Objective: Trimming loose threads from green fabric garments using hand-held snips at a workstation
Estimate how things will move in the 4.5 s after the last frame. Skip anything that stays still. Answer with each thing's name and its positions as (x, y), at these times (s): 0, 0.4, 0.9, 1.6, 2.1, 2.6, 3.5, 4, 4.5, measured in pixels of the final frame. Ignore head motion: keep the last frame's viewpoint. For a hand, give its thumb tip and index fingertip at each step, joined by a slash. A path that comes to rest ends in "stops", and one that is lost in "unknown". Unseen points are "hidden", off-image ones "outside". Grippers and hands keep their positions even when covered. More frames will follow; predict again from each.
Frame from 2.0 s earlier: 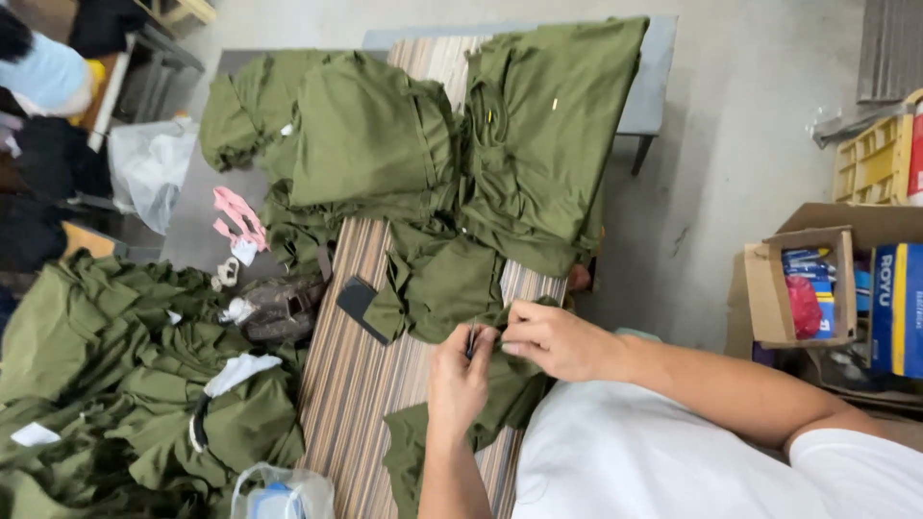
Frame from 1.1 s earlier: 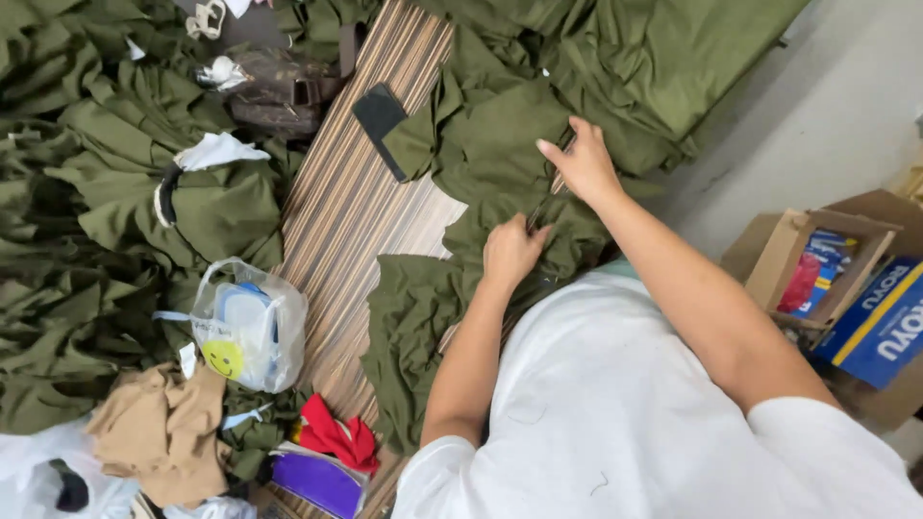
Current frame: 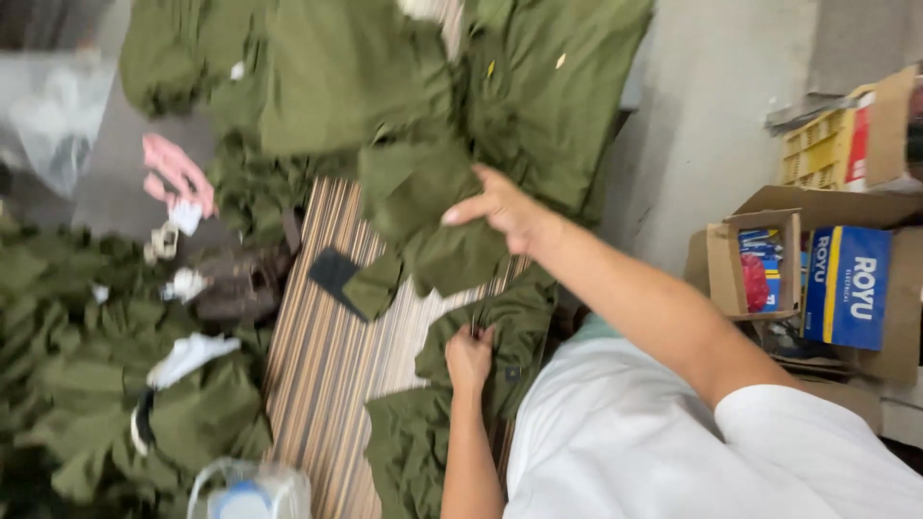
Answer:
blue-handled thread snips: (475, 329) (467, 320) (456, 328) (447, 326) (463, 308) (466, 313) (507, 332) (493, 344) (481, 312)
green garment with white label: (505, 334) (493, 330) (505, 349) (518, 349) (513, 333) (516, 329) (512, 324) (504, 325) (524, 331)
small folded green fabric piece: (425, 209) (412, 232) (429, 249) stops
left hand: (490, 328)/(480, 338) (484, 317)/(475, 327) (489, 318)/(481, 333) (483, 303)/(472, 309) (495, 290)/(484, 293) (498, 296)/(486, 298) (530, 329)/(517, 343) (516, 332)/(505, 347) (504, 298)/(505, 316)
right hand: (435, 227)/(428, 177) (419, 232)/(451, 187) (499, 309)/(491, 319) (521, 294)/(506, 292) (507, 300)/(504, 283) (498, 285)/(498, 287) (536, 326)/(542, 331) (534, 317)/(537, 321) (514, 315)/(510, 303)

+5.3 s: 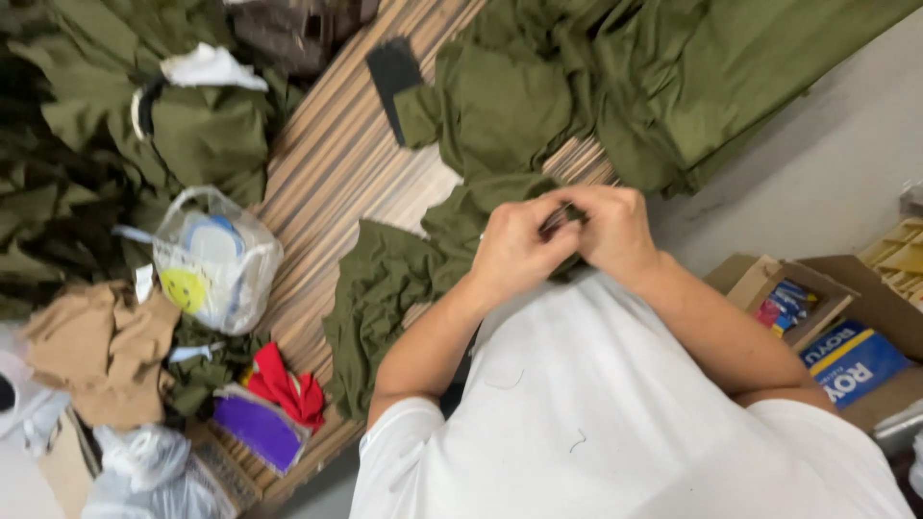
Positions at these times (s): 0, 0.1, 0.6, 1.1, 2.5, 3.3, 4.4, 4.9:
blue-handled thread snips: (552, 222) (530, 214) (518, 227) (406, 352) (418, 322) (405, 304) (413, 283) (430, 284)
green garment with white label: (512, 202) (520, 209) (516, 223) (480, 328) (461, 291) (488, 295) (486, 277) (486, 267)
left hand: (573, 231)/(557, 233) (554, 221)/(537, 227) (545, 230)/(526, 241) (457, 328)/(417, 354) (454, 308)/(426, 337) (442, 287)/(419, 316) (449, 262)/(426, 294) (455, 259)/(433, 283)
right hand: (563, 218)/(552, 203) (549, 208)/(560, 199) (543, 218)/(535, 201) (466, 323)/(459, 307) (501, 333)/(547, 338) (557, 356)/(600, 355) (485, 322)/(493, 304) (506, 300)/(500, 291)

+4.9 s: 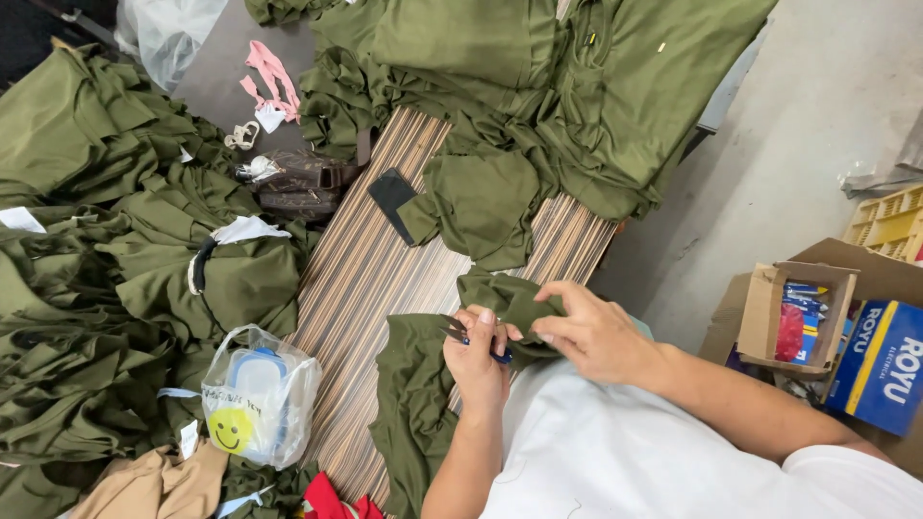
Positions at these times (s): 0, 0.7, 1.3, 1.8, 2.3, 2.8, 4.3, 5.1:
blue-handled thread snips: (473, 340) (482, 341) (476, 339) (537, 378) (469, 387) (527, 372) (463, 335) (471, 339)
green garment with white label: (516, 310) (525, 308) (529, 309) (538, 313) (533, 332) (518, 312) (522, 311) (516, 304)
left hand: (488, 311)/(475, 339) (471, 308)/(484, 333) (496, 319)/(499, 347) (543, 380)/(525, 381) (478, 387)/(465, 392) (535, 377)/(517, 375) (441, 308)/(459, 311) (465, 312)/(488, 320)
right hand: (544, 333)/(536, 330) (543, 342)/(535, 341) (552, 350)/(555, 351) (581, 345)/(614, 344) (608, 347)/(636, 350) (536, 381)/(545, 369) (546, 331)/(551, 331) (524, 334)/(530, 334)

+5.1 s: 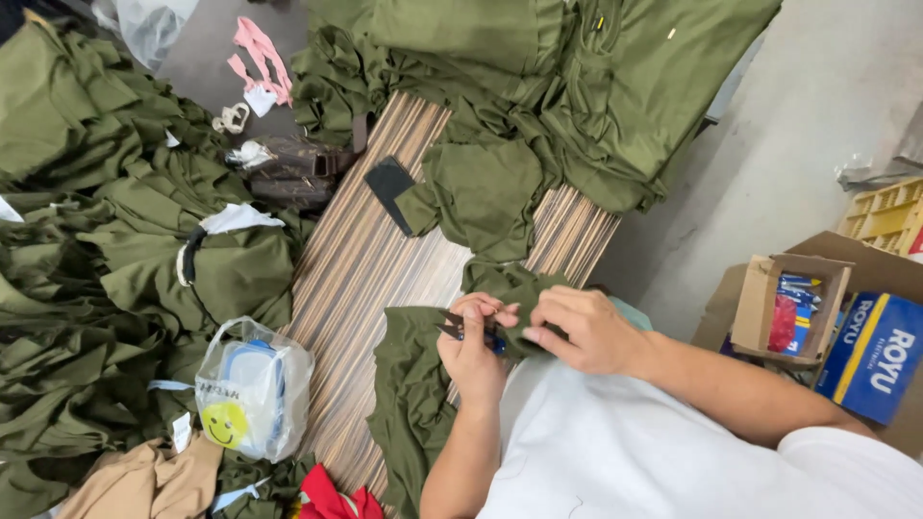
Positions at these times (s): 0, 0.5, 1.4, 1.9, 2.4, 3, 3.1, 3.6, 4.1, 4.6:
blue-handled thread snips: (473, 334) (475, 334) (500, 304) (534, 306) (510, 324) (530, 292) (520, 289) (515, 294) (542, 328) (516, 333)
green garment with white label: (519, 300) (526, 301) (553, 287) (561, 267) (545, 267) (563, 242) (570, 242) (558, 250) (558, 270) (567, 276)
left hand: (467, 307)/(491, 315) (457, 303)/(480, 313) (513, 284)/(530, 304) (559, 283)/(553, 316) (529, 299)/(530, 321) (548, 268)/(561, 290) (541, 265)/(554, 288) (528, 281)/(540, 289) (549, 327)/(532, 334) (531, 331)/(508, 344)
right hand: (528, 331)/(534, 330) (548, 318)/(547, 327) (584, 271)/(585, 278) (597, 269)/(614, 274) (585, 257)/(591, 258) (551, 322)/(554, 302) (558, 304)/(561, 305) (573, 292)/(590, 286) (599, 272)/(629, 269) (612, 246)/(621, 247)

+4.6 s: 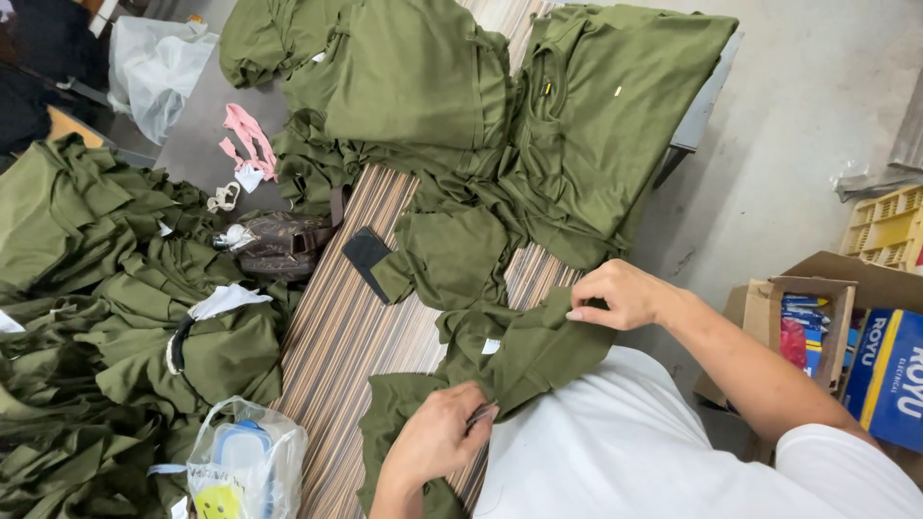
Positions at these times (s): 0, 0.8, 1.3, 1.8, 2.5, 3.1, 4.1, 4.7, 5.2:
blue-handled thread snips: (477, 415) (438, 391) (414, 377) (416, 385) (443, 389) (468, 470) (371, 449) (433, 415) (480, 402)
green garment with white label: (526, 350) (505, 339) (488, 351) (504, 344) (496, 349) (502, 375) (481, 396) (470, 355) (470, 355)
left hand: (492, 412)/(471, 426) (491, 394)/(478, 400) (397, 352)/(421, 349) (394, 362)/(418, 372) (441, 360)/(463, 373) (499, 448)/(489, 470) (380, 422)/(401, 437) (445, 404)/(425, 369) (495, 395)/(496, 394)
right hand: (569, 316)/(581, 315) (533, 358)/(552, 351) (514, 382)/(522, 379) (541, 336)/(558, 342) (525, 349)/(534, 350) (535, 354)/(545, 362) (519, 407)/(523, 402) (447, 419)/(431, 378) (500, 393)/(507, 389)

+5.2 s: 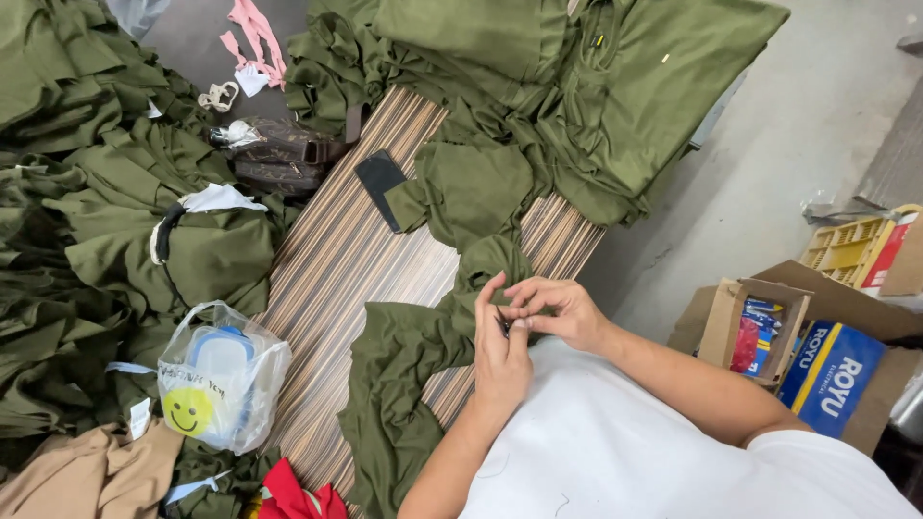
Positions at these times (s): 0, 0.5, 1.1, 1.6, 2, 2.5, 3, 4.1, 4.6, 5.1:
blue-handled thread snips: (503, 326) (479, 321) (490, 344) (487, 296) (526, 330) (451, 327) (412, 278) (506, 302) (473, 226) (499, 234)
green garment with white label: (483, 281) (483, 281) (483, 281) (510, 296) (487, 292) (526, 313) (506, 277) (527, 251) (534, 252) (593, 237)
left hand: (520, 320)/(520, 320) (493, 312)/(488, 300) (502, 323)/(513, 322) (498, 293)/(483, 287) (551, 327)/(540, 315) (491, 308)/(470, 279) (447, 264)/(421, 249) (523, 295)/(518, 291) (484, 214)/(484, 199) (529, 229)/(531, 225)
right hand: (520, 323)/(526, 321) (525, 322)/(528, 322) (538, 322)/(542, 321) (689, 283)/(728, 285) (514, 296)/(507, 292) (552, 233)/(504, 252) (529, 213)/(516, 205) (561, 221)/(569, 216) (534, 236)/(539, 232) (606, 156)/(601, 169)

